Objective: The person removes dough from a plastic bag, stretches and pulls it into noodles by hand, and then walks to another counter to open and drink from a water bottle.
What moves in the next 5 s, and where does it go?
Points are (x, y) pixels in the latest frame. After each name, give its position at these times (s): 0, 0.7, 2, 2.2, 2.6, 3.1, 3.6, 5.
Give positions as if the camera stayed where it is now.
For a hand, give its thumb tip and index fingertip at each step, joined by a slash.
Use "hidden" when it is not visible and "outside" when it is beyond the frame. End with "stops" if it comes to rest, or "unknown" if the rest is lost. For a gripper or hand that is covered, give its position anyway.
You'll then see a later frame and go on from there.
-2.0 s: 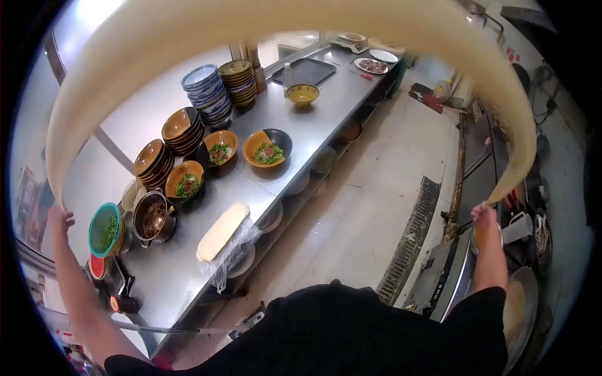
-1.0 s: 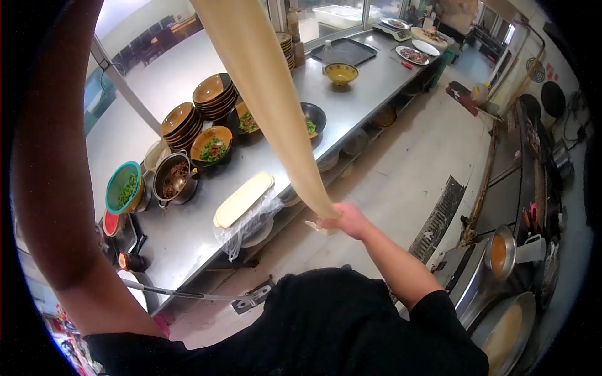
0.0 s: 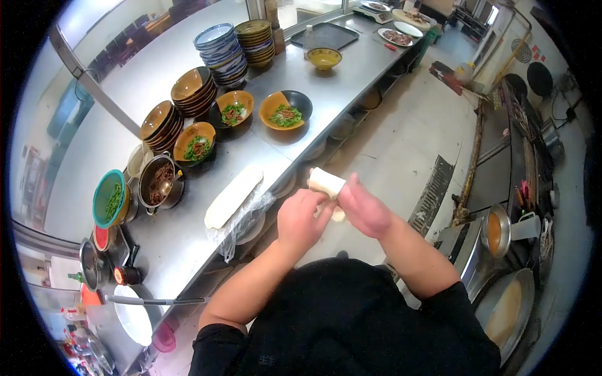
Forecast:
pale noodle dough strip: (326, 184) (333, 184) (343, 227) (356, 211) (344, 197) (341, 203) (348, 204) (360, 198)
left hand: (331, 206)/(325, 202) (326, 205)/(324, 196) (330, 181)/(330, 179) (332, 189)/(334, 192) (349, 218)/(355, 212) (344, 214)/(343, 206) (348, 213)/(342, 204) (351, 209)/(359, 199)
right hand: (350, 175)/(317, 181) (336, 193)/(332, 192) (388, 209)/(378, 207) (385, 203)/(370, 199) (367, 175)/(348, 184) (368, 197)/(365, 199) (356, 213)/(358, 206) (360, 206)/(365, 199)

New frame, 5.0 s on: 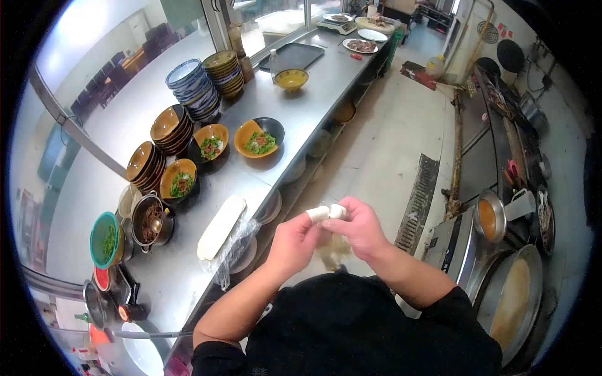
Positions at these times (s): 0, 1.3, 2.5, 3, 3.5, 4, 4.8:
pale noodle dough strip: (327, 214) (311, 251) (359, 211) (424, 226) (436, 239) (444, 285) (433, 340)
left hand: (320, 226)/(326, 215) (258, 233)/(266, 217) (127, 214)/(131, 215) (404, 201)/(405, 205) (425, 246)/(427, 241) (412, 259)/(411, 259) (424, 286)/(421, 283)
right hand: (328, 222)/(332, 215) (375, 221)/(370, 221) (488, 168)/(483, 168) (428, 216)/(433, 199) (441, 236)/(445, 235) (441, 296)/(445, 294) (426, 351)/(427, 356)

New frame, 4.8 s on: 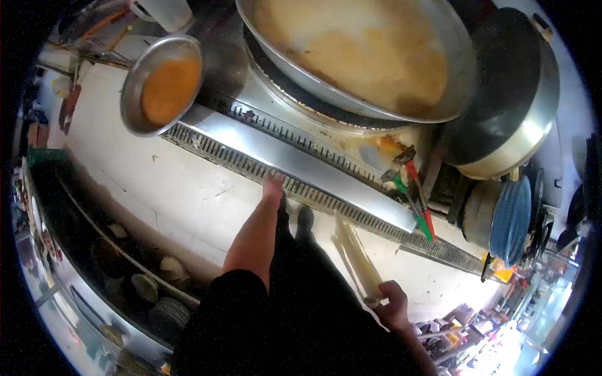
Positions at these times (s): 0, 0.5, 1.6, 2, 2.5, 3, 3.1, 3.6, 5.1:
pale noodle dough strip: (357, 261) (353, 259) (337, 287) (277, 307) (219, 354) (216, 366) (216, 367) (215, 365) (242, 348)
left hand: (277, 176)/(273, 174) (277, 176)/(277, 173) (240, 272)/(239, 272) (245, 330)/(245, 327) (263, 357)/(263, 354) (267, 350)/(267, 346) (267, 350)/(268, 346) (265, 349)/(265, 345) (249, 343)/(248, 342)
right hand: (368, 299)/(379, 292) (371, 289)/(379, 285) (335, 328)/(342, 310) (284, 339)/(284, 333) outside/(211, 375) outside outside outside outside

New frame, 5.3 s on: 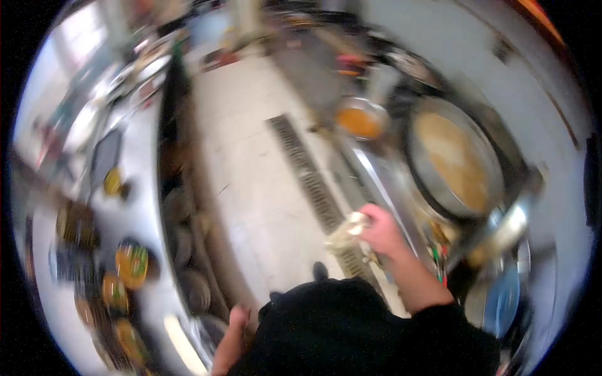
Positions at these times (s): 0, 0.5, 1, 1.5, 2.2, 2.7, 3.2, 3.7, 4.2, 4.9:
pale noodle dough strip: (346, 233) (244, 266) (122, 313) (123, 317) (154, 298) stops
pale flat dough piece: (184, 346) (184, 346) (188, 343) (189, 343) (185, 355) (188, 345) (125, 313) (135, 289) (162, 299) (165, 329)
left hand: (251, 311)/(247, 310) (252, 333)/(249, 333) (192, 369)/outside (196, 371)/(194, 375) (183, 370)/(184, 367) outside/(191, 374) (124, 341)/(112, 339) (116, 311)/(120, 309) (134, 335)/(136, 319) (138, 359)/(133, 353)
right hand: (351, 231)/(355, 219) (255, 253)/(255, 232) (94, 291)/(88, 273) (97, 304)/(93, 299) (183, 364)/(179, 356) (170, 336)/(174, 332) (102, 326)/(101, 323) (116, 305)/(115, 292) (122, 275)/(123, 286) (131, 326)/(134, 324)

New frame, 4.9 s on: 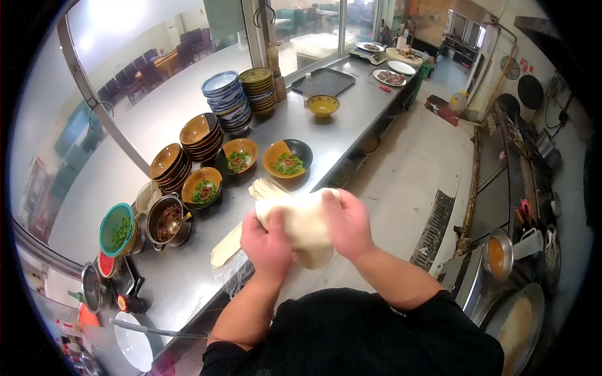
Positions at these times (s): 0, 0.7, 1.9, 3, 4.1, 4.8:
pale flat dough piece: (304, 224) (309, 224) (300, 224) (308, 227) (319, 212) (308, 208)
left hand: (277, 212)/(275, 204) (288, 216)/(289, 212) (312, 232)/(302, 239) (268, 228)/(281, 217) (302, 229)/(309, 209) (248, 209)/(261, 203)
right hand: (327, 195)/(318, 196) (329, 207)/(328, 212) (319, 227)/(297, 214) (348, 214)/(327, 207) (325, 215)/(311, 205) (376, 190)/(367, 185)

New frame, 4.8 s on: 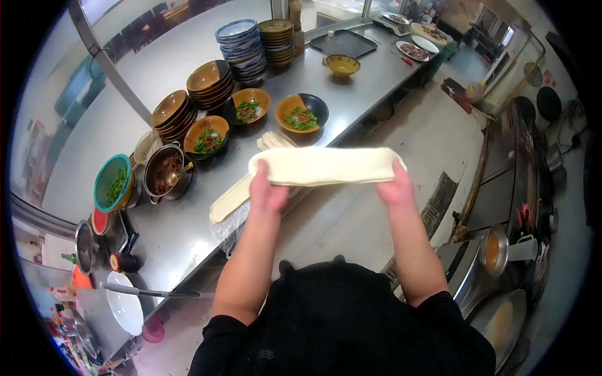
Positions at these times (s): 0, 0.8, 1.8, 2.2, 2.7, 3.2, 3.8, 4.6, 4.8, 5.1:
pale flat dough piece: (326, 166) (309, 230) (320, 104) (326, 51) (303, 199) (311, 219) (320, 3) (324, 73) (301, 75) (303, 175)
left hand: (260, 161)/(274, 156) (131, 195)/(138, 192) (76, 135)/(83, 135) (76, 150)/(85, 155) (69, 153)/(74, 155) (50, 141)/(56, 142) (68, 144)/(75, 147) unknown
right hand: (399, 159)/(390, 151) (483, 203)/(476, 200) (524, 174)/(518, 174) (521, 189)/(515, 189) (514, 193)/(507, 197) (537, 187)/(529, 186) (510, 206)/(505, 209) (343, 207)/(351, 183) (338, 211)/(336, 210) (350, 200)/(333, 198)

